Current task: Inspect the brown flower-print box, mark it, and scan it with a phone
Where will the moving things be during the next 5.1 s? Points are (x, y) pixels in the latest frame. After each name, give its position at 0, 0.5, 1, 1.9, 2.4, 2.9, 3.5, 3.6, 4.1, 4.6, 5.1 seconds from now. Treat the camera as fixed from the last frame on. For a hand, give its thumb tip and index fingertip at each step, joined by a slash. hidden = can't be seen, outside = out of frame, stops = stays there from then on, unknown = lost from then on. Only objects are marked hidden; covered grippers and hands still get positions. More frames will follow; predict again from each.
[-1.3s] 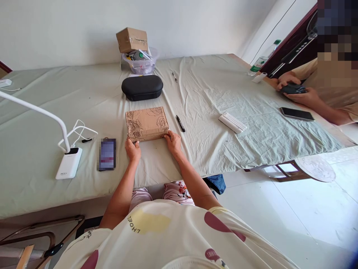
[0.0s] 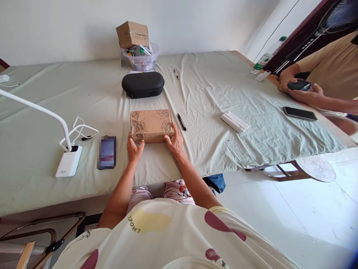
right hand: (163, 134)/(170, 123) (168, 134)/(170, 122) (169, 133)/(170, 122) (166, 134)/(169, 121) (167, 133)/(169, 122) (168, 133)/(170, 122) (163, 135)/(169, 122) (163, 135)/(169, 122) (160, 137)/(163, 125) stops

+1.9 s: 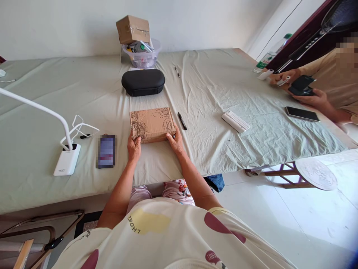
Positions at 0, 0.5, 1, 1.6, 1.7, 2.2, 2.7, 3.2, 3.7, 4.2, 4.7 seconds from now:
left hand: (138, 136)/(134, 130) (137, 136)/(135, 131) (134, 138)/(133, 128) (141, 137)/(135, 130) (140, 136)/(134, 130) (136, 135)/(130, 129) (146, 138)/(129, 129) (143, 139)/(129, 130) (144, 141)/(136, 129) (148, 141)/(138, 129) (145, 137)/(141, 131)
right hand: (166, 133)/(170, 120) (167, 133)/(169, 121) (168, 133)/(170, 121) (164, 135)/(169, 121) (164, 134)/(169, 121) (160, 136)/(164, 124) (164, 134)/(166, 123) (163, 135)/(166, 124) (171, 132)/(179, 119) (176, 129)/(176, 122) (177, 129)/(175, 121)

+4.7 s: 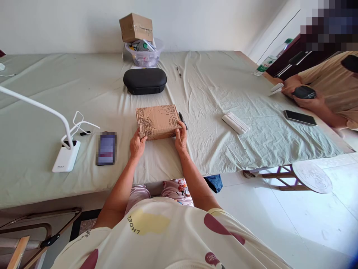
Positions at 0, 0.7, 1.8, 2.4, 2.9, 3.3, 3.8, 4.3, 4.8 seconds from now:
brown flower-print box: (158, 122) (147, 109) (155, 113) (148, 114) stops
right hand: (177, 129)/(176, 121) (165, 132)/(164, 130) (161, 136)/(160, 136) (159, 137)/(161, 135) (158, 135)/(172, 114) (155, 121)/(159, 106) (157, 122)/(160, 108) (157, 134)/(159, 123) (156, 136)/(164, 122)

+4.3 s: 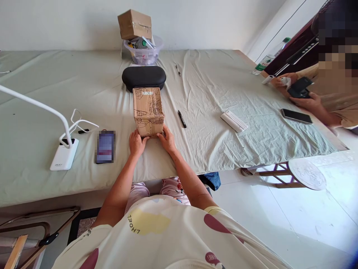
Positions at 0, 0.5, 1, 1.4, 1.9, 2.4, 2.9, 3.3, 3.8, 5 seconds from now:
black marker pen: (182, 119) (182, 119) (182, 119) (182, 119) (182, 119) (180, 119) (182, 120) (156, 136) (165, 129) (181, 122)
left hand: (147, 136)/(141, 130) (148, 136)/(141, 130) (146, 137)/(142, 128) (146, 137)/(143, 129) (147, 136)/(143, 130) (149, 137)/(145, 132) (150, 138)/(144, 132) (148, 138)/(144, 132) (148, 138)/(147, 133) (140, 147)/(142, 144)
right hand: (156, 132)/(158, 121) (155, 134)/(164, 120) (141, 123)/(145, 108) (143, 120)/(145, 110) (160, 121)/(162, 106) (180, 126)/(177, 124) (179, 131)/(177, 126) (153, 146)/(150, 143) (161, 139)/(159, 137) (162, 133)/(163, 123)

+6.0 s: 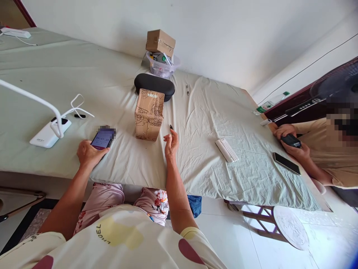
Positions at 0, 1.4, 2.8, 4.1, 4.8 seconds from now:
brown flower-print box: (149, 114) (149, 114) (149, 114) (156, 118) (150, 125)
smartphone with lit screen: (103, 139) (128, 131) (94, 138) stops
left hand: (108, 148)/(93, 141) (138, 143)/(116, 130) (135, 137)/(136, 132) (131, 129)/(129, 125) (127, 129)/(124, 124)
right hand: (169, 134)/(169, 130) (140, 158)/(135, 150) (154, 137)/(157, 131) (167, 138)/(175, 125) (174, 134)/(171, 132)

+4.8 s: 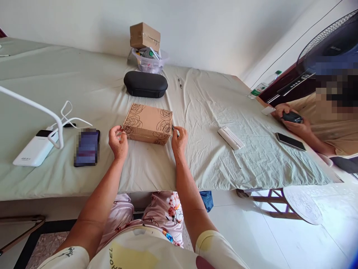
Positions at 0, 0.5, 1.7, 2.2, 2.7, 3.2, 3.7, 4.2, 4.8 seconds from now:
brown flower-print box: (148, 123) (150, 123) (140, 118) (141, 116) (143, 117) (146, 117) (143, 119) (144, 118) (147, 115)
left hand: (123, 131)/(119, 127) (125, 135)/(126, 131) (144, 134)/(130, 119) (151, 138)/(140, 124) (149, 138)/(141, 125) (136, 133)/(136, 124) (130, 130)/(120, 118) (149, 141)/(127, 120) (143, 136)/(138, 126)
right hand: (175, 129)/(171, 128) (175, 133)/(178, 130) (150, 138)/(152, 125) (151, 138)/(152, 124) (159, 135)/(163, 123) (163, 132)/(163, 130) (145, 145)/(147, 141) (144, 145)/(144, 139) (145, 145)/(144, 131)

